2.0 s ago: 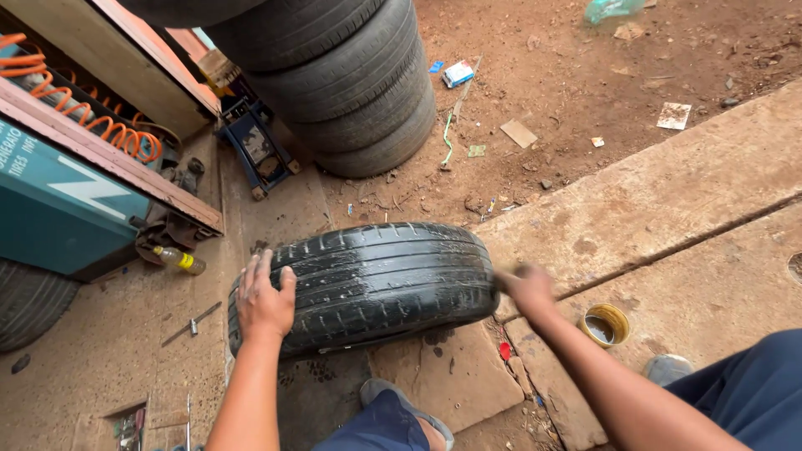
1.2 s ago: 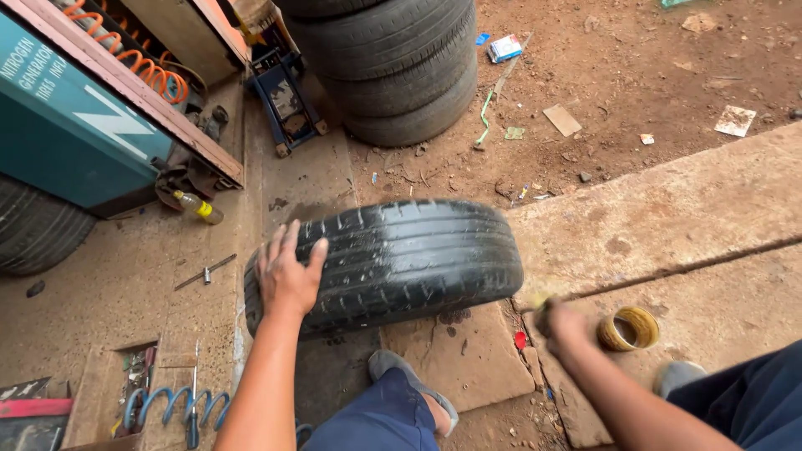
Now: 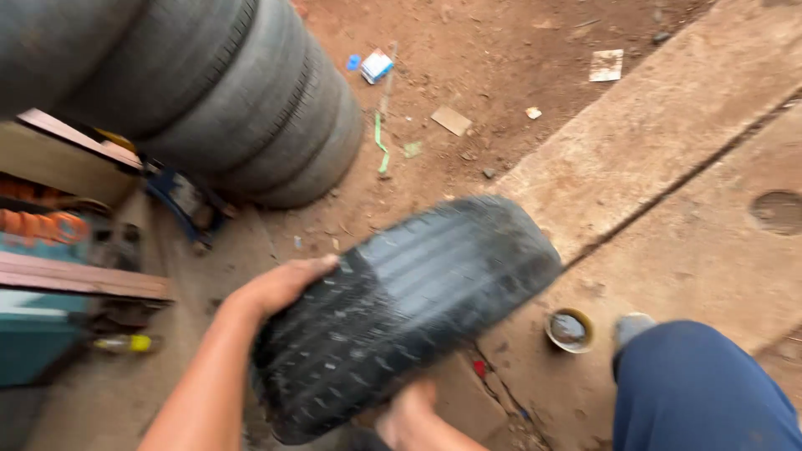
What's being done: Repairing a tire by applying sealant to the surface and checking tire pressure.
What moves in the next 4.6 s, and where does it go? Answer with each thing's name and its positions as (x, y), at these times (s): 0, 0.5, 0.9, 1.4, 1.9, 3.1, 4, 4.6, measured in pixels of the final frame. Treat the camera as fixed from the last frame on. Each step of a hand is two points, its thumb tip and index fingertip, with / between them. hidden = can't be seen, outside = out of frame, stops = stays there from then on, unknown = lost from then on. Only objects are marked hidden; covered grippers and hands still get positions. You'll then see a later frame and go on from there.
black car tire on steel rim: (399, 316) (351, 299) (372, 287) (390, 266) (368, 294) (358, 349) (365, 350) (353, 352)
brush with pale yellow bristles: hidden (510, 348) (520, 334) (533, 316) (546, 298) (394, 330) (446, 257) (317, 246)
left hand: (332, 260)/(340, 269) (351, 221)/(309, 213) (352, 222)/(312, 214) (359, 224)/(318, 214) (341, 240)/(302, 227) (319, 263)/(312, 253) (307, 285)/(296, 273) (300, 296)/(282, 280)
right hand: (411, 355)/(391, 353) (506, 350)/(522, 338) (542, 331)/(543, 335) (522, 322)/(525, 326) (553, 292)/(558, 303) (393, 327)/(405, 327) (454, 249)/(462, 265) (313, 254)/(328, 245)

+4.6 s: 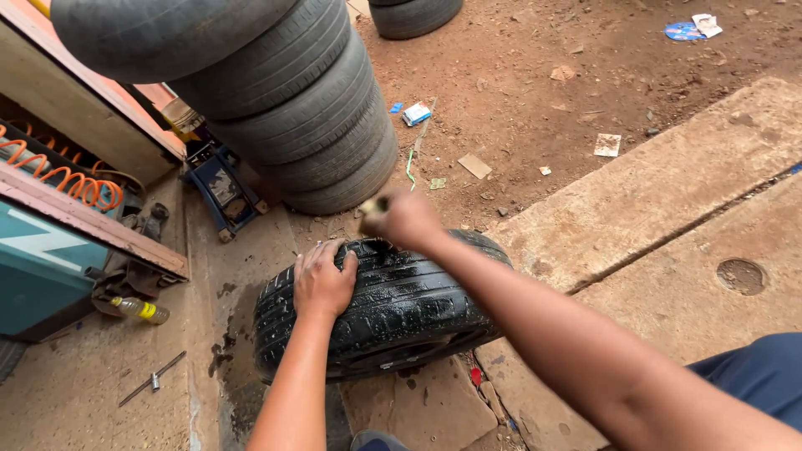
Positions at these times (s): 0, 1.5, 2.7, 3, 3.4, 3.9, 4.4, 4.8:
brush with pale yellow bristles: (373, 213) (425, 230) (501, 270) (466, 272) (528, 304) (488, 302) (451, 294) (517, 319)
left hand: (351, 250)/(337, 238) (378, 243)/(356, 233) (368, 247)/(341, 235) (365, 246)/(338, 235) (367, 244)/(339, 232) (361, 247)/(336, 233) stops
right hand: (369, 217)/(381, 215) (424, 221)/(431, 222) (488, 267)/(497, 280) (469, 269)/(468, 271) (521, 300)/(526, 310) (499, 300)/(499, 310) (439, 311)/(448, 307) (525, 321)/(526, 327)

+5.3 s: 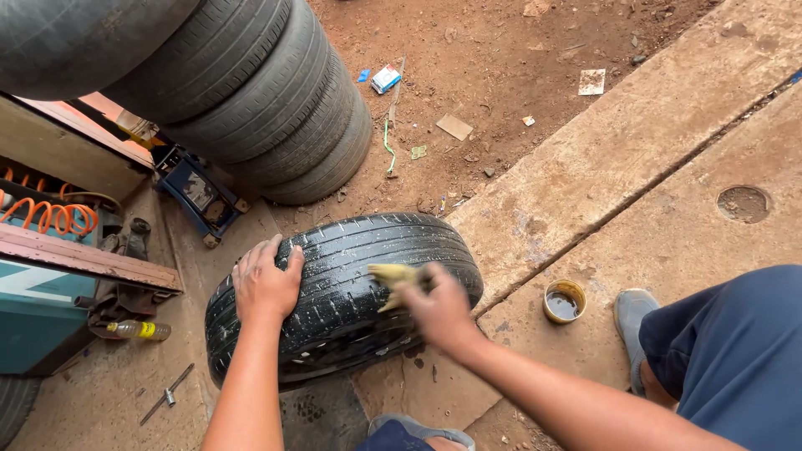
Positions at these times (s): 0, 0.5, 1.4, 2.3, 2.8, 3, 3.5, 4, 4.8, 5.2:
black car tire on steel rim: (343, 298) (347, 306) (395, 266) (385, 252) (391, 234) (384, 249) (369, 298) (361, 297) (363, 298) (368, 305)
brush with pale yellow bristles: (399, 281) (405, 298) (412, 319) hidden hidden hidden (524, 259) (509, 243) (497, 223) (333, 225)
left hand: (297, 248)/(274, 236) (337, 233)/(308, 230) (343, 199)/(348, 218) (364, 217)/(334, 205) (364, 202)/(337, 192) (369, 204)/(338, 193) (351, 225)/(320, 224) (356, 238)/(316, 224) (354, 246)/(317, 231) (328, 249)/(289, 224)
right hand: (403, 286)/(412, 287) (465, 331)/(459, 334) (376, 360)/(374, 359) (532, 318)/(532, 323) (535, 334)/(536, 332) (531, 326)/(538, 328) (545, 259)/(536, 252) (516, 241)/(521, 241) (504, 218)/(507, 223) (332, 225)/(344, 220)

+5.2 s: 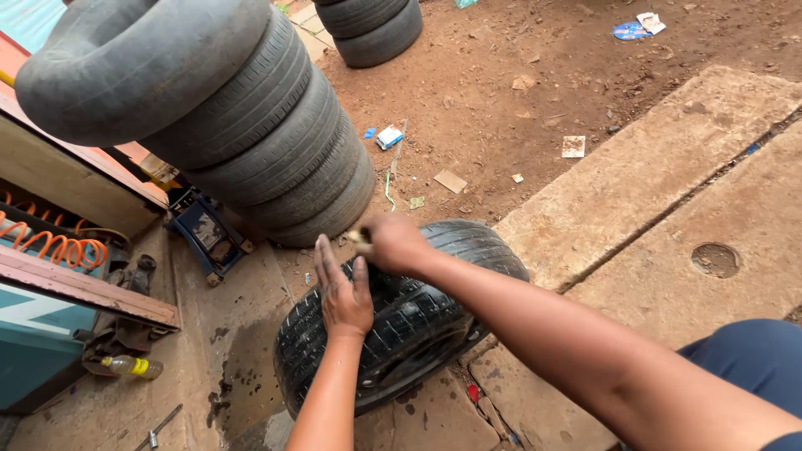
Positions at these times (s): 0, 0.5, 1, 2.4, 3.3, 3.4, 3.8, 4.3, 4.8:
black car tire on steel rim: (399, 319) (377, 323) (387, 322) (375, 323) (379, 310) (380, 308) (374, 312) (378, 319) (387, 311)
brush with pale yellow bristles: (360, 238) (462, 210) (437, 225) (402, 225) (452, 259) (452, 256) (448, 285) (458, 279) (520, 275)
left hand: (361, 258)/(318, 234) (353, 263)/(310, 239) (336, 265)/(300, 244) (362, 258)/(334, 249) (355, 259)/(324, 253) (354, 259)/(325, 253) (352, 258)/(323, 253) (358, 266)/(326, 257) (357, 267)/(325, 255)
right hand: (360, 237)/(371, 233) (463, 213)/(474, 217) (441, 214)/(451, 220) (396, 223)/(403, 210) (431, 301)/(448, 262) (437, 289)/(450, 257) (457, 293)/(458, 273) (448, 279)/(452, 266) (526, 269)/(529, 266)

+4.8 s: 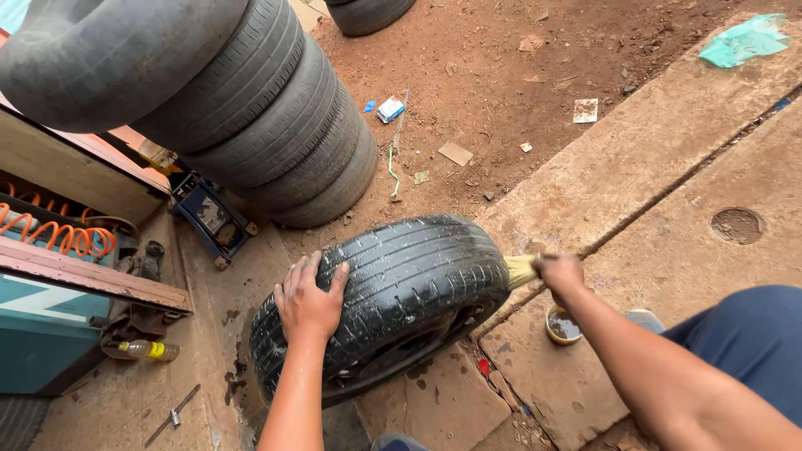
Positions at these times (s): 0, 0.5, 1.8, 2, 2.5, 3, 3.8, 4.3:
black car tire on steel rim: (378, 309) (384, 306) (380, 308) (383, 307) (377, 309) (374, 303) (362, 282) (419, 259)
brush with pale yellow bristles: (524, 267) (432, 213) (438, 240) (481, 249) (452, 278) (528, 299) hidden hidden
left hand: (346, 266)/(314, 253) (345, 270)/(315, 256) (335, 271)/(308, 255) (336, 271)/(309, 256) (334, 267)/(306, 253) (332, 265)/(304, 251) (421, 220)/(388, 228) (360, 219)/(356, 231)
right hand: (530, 261)/(533, 257) (433, 195)/(434, 197) (433, 236)/(431, 227) (490, 243)/(489, 240) (443, 283)/(447, 276) (529, 291)/(534, 294) (403, 317)/(387, 313) unknown

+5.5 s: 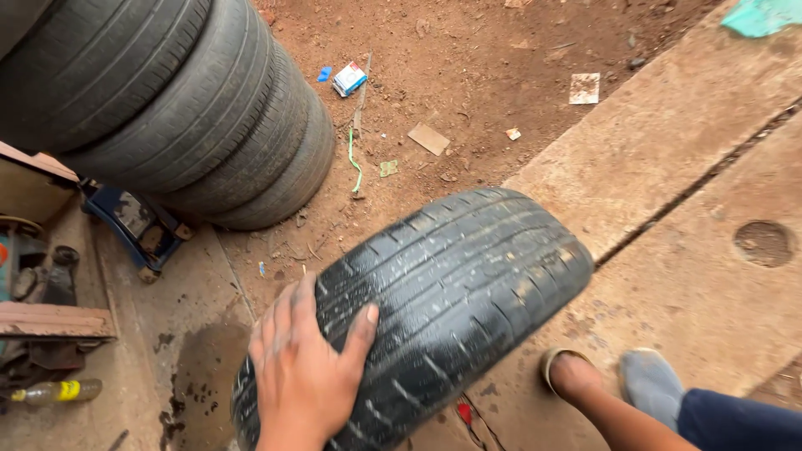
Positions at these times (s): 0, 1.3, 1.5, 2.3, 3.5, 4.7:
black car tire on steel rim: (411, 319) outside outside outside outside (380, 439)
brush with pale yellow bristles: hidden (539, 317) (530, 318) (574, 319) (285, 328) (543, 307)
left hand: (369, 312)/(302, 273) (339, 383)/(266, 342) (337, 391)/(262, 346) (330, 395)/(265, 351) (345, 415)/(243, 363) (294, 398)/(245, 356)
right hand: (553, 363)/(557, 369) (584, 332)/(566, 308) (551, 312)/(548, 306) (588, 321)/(586, 320) (290, 339)/(314, 315) (512, 312)/(526, 320)

